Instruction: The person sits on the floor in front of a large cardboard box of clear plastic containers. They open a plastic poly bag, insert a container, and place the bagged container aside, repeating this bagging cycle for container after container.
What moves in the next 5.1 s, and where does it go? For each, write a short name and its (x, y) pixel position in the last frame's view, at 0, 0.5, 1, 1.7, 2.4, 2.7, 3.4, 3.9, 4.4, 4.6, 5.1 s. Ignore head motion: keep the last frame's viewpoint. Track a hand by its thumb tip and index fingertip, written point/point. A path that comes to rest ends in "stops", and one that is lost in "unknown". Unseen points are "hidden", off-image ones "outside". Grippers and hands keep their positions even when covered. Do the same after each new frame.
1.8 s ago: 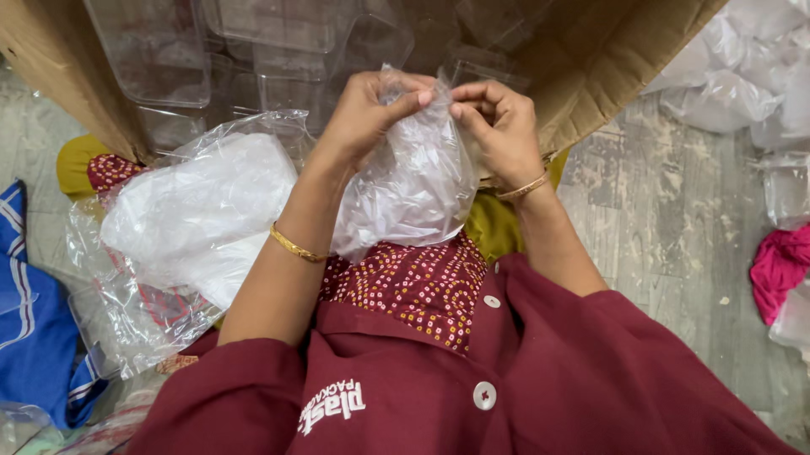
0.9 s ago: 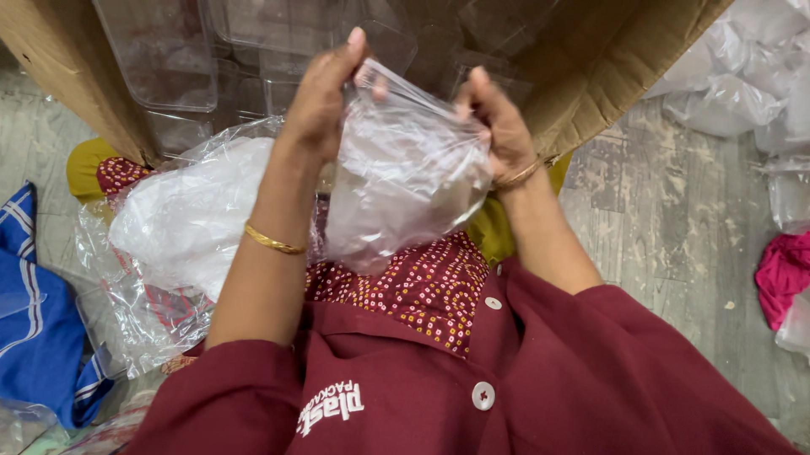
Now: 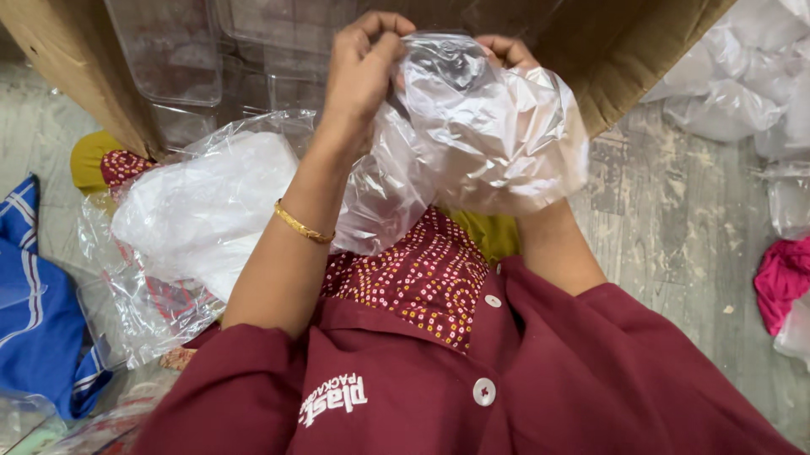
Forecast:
clear poly bag: (494, 126) (435, 77) (638, 85) (624, 129) stops
clear plastic container: (445, 82) (435, 87) (638, 91) (623, 127) stops
clear poly bag: hidden hidden hidden (466, 154) (446, 150) (469, 129) (484, 112) (427, 59) (421, 70) (752, 83) (740, 93)
clear plastic container: hidden hidden hidden hidden hidden hidden (450, 55) (428, 70) (428, 76) (758, 83) (740, 93)
crumpled clear poly bags: (377, 190) (397, 195) (414, 190) (393, 200) (381, 209) (375, 189) (409, 184) (420, 180) (449, 197) (456, 183) (451, 181)
left hand: (401, 34)/(413, 30) (393, 105)/(392, 100) (452, 92)/(435, 59) (437, 62)/(453, 76) (435, 97)/(446, 110) (424, 77)/(407, 86) (408, 17)/(410, 25) (395, 80)/(388, 82) (463, 89)/(463, 67) (442, 82)/(443, 52) (430, 104)/(448, 61)
right hand: (486, 48)/(475, 45) (453, 91)/(459, 84) (639, 147)/(706, 112) (706, 79)/(750, 59) (470, 93)/(462, 93) (512, 83)/(505, 86) (491, 21)/(487, 18) (438, 85)/(442, 74) (454, 129)/(506, 41) (751, 146)/(777, 124) (748, 10)/(736, 17)

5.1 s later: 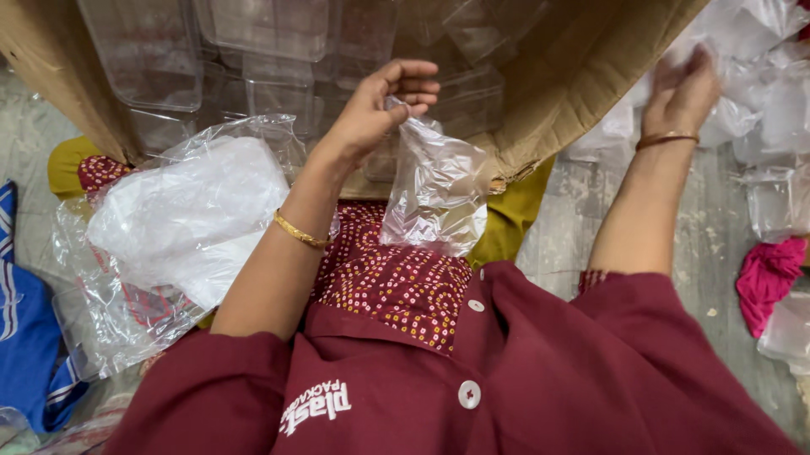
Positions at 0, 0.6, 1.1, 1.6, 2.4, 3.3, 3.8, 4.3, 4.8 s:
crumpled clear poly bags: (437, 187) (432, 175) (414, 167) (400, 168) (445, 129) (474, 115) (463, 152) (452, 186) (434, 141)
clear plastic container: hidden hidden hidden (397, 122) (405, 145) (401, 120) (408, 142) (419, 135) (389, 151)
left hand: (415, 111)/(431, 69) (410, 110)/(415, 69) (373, 89)/(383, 94) (353, 141)/(353, 142) (379, 122)/(378, 127) (367, 106)/(372, 85) (371, 126)/(366, 120) (386, 150)/(380, 153) (364, 86)/(373, 79)
right hand: (719, 21)/(708, 28) (434, 106)/(432, 102) (444, 102)/(440, 121) (424, 127)/(410, 103) (440, 115)/(436, 102) (465, 107)/(461, 105) (443, 126)/(440, 112) (460, 151)/(452, 118) (428, 101)/(421, 85)

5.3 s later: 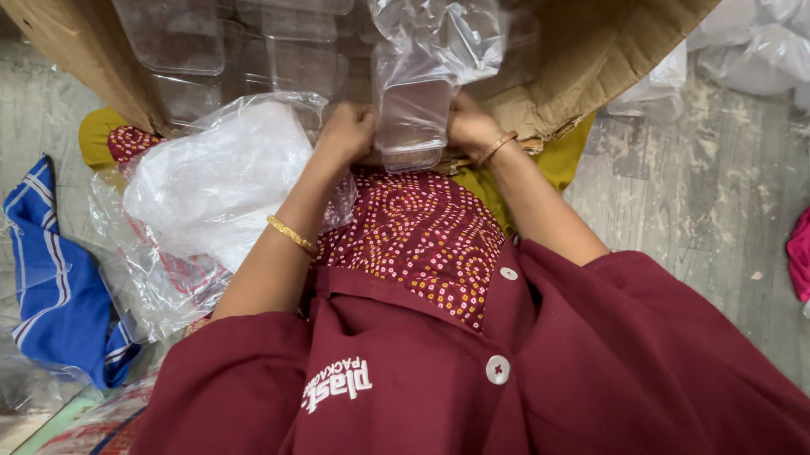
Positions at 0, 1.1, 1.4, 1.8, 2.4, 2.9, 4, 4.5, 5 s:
packet of poly bags: (215, 192) (215, 192) (215, 192) (215, 192) (215, 192) (215, 192) (243, 193) (242, 193) (246, 203)
crumpled clear poly bags: (430, 63) (534, 66) (695, 85) hidden hidden hidden hidden hidden hidden
clear plastic container: (414, 114) (534, 76) (695, 88) hidden hidden hidden hidden hidden hidden
left hand: (373, 111)/(379, 119) (470, 129)/(459, 134) (334, 277)/(355, 265) (351, 237)/(344, 247) (425, 206)/(424, 193) (201, 155)/(171, 121) (235, 181)/(189, 156) (239, 184)/(191, 159) (245, 187)/(203, 157)
right hand: (424, 118)/(425, 105) (580, 121)/(635, 39) (743, 76)/(714, 95) (592, 207)/(579, 205) (444, 168)/(431, 140) (348, 154)/(360, 149) (325, 138)/(326, 122) (315, 152)/(289, 139) (306, 172)/(276, 128)

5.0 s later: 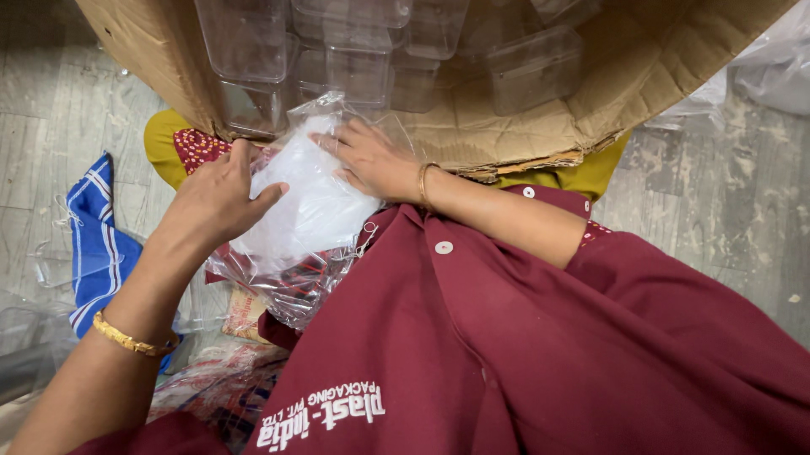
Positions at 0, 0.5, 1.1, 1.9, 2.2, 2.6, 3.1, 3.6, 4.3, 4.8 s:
packet of poly bags: (301, 205) (303, 203) (291, 242) (236, 259) stops
bunch of whitish poly bags: hidden hidden (334, 181) (429, 57) (428, 56) (446, 67) (436, 63) (453, 64) (408, 111) (406, 105)
clear poly bag: hidden hidden hidden hidden hidden hidden hidden hidden (492, 53) (556, 37)
left hand: (285, 189)/(248, 160) (285, 193)/(253, 159) (335, 204)/(322, 146) (255, 201)/(236, 138) (426, 64)/outside (428, 112)/outside (403, 37)/outside (407, 74)/(420, 52) (386, 118)/(389, 60) (371, 126)/(385, 77)
right hand: (340, 176)/(315, 134) (339, 179)/(326, 152) (344, 177)/(335, 157) outside (476, 11)/outside (493, 30)/(493, 16) (486, 33)/(491, 16) (515, 39)/(511, 3) (536, 40)/(526, 46) (653, 25)/(642, 61)

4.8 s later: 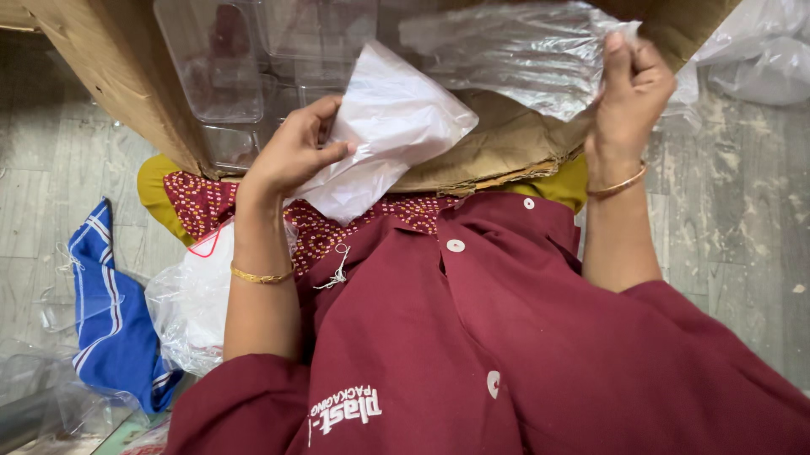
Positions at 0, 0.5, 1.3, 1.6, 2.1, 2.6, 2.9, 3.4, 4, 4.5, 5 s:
bunch of whitish poly bags: (386, 129) (387, 127) (381, 122) (316, 82) (361, 90) (357, 126) (365, 136) (379, 159) (266, 201) (259, 194) (276, 174)
clear poly bag: (525, 53) (532, 77) (552, 62) (434, 103) (345, 198) (340, 214) (356, 211) (359, 202) (269, 269) (339, 225) (361, 202)
left hand: (354, 152)/(364, 105) (353, 154)/(359, 102) (345, 147)/(347, 94) (284, 78)/(271, 46) (321, 136)/(324, 76) (330, 134)/(337, 97) (348, 96)/(350, 82) (361, 105)/(362, 99) (229, 128)/(258, 140) (310, 124)/(308, 119) (339, 94)/(355, 99)
right hand: (615, 35)/(610, 69) (605, 47)/(595, 82) (588, 55)/(589, 60) (386, 195)/(389, 186) (413, 88)/(428, 66) (388, 121)/(391, 108) (397, 106)/(396, 100) (402, 110)/(395, 109) (378, 45)/(399, 14) (427, 116)/(434, 75) (381, 121)/(373, 96)

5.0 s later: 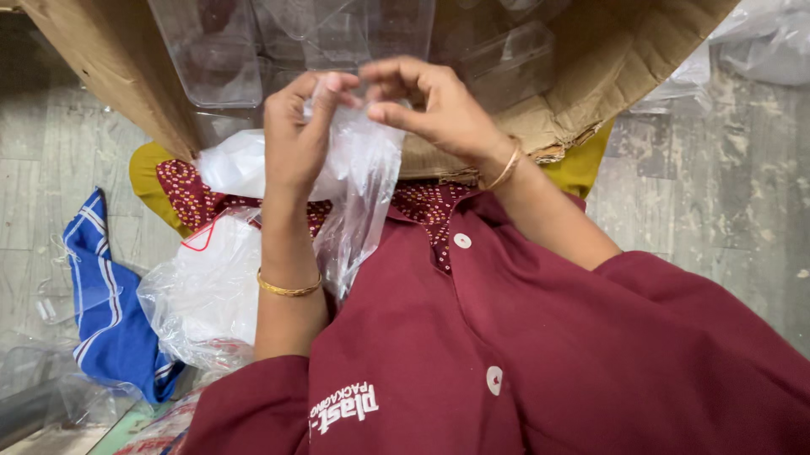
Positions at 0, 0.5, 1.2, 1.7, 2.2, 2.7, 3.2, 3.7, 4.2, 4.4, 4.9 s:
bunch of whitish poly bags: (272, 162) (322, 165) (249, 163) (365, 149) (306, 124) (364, 166) (384, 149) (390, 146) (385, 153) (383, 154) (375, 157)
clear poly bag: (361, 190) (372, 184) (368, 156) (433, 128) (418, 156) (758, 74) hidden hidden hidden hidden hidden
clear plastic container: (339, 44) (339, 44) (361, 75) (432, 85) (424, 161) (766, 78) hidden hidden hidden hidden hidden
clear poly bag: hidden hidden hidden hidden hidden hidden hidden hidden (387, 107) (402, 129) (400, 121)
left hand: (336, 76)/(353, 82) (307, 96)/(324, 119) (313, 71)/(307, 72) (381, 52)/(399, 43) (418, 30)/(413, 28) (378, 94)/(371, 80) (372, 75)/(392, 81) (390, 94)/(381, 63) (380, 76)/(384, 68) (369, 77)/(389, 85) (362, 55)/(376, 80)
right hand: (380, 105)/(372, 78) (399, 101)/(395, 121) (413, 67)/(405, 43) (474, 30)/(469, 30) (455, 59)/(423, 78) outside outside (413, 106)/(415, 101) (422, 81)/(415, 77) (425, 69)/(417, 75) (452, 42)/(437, 64)

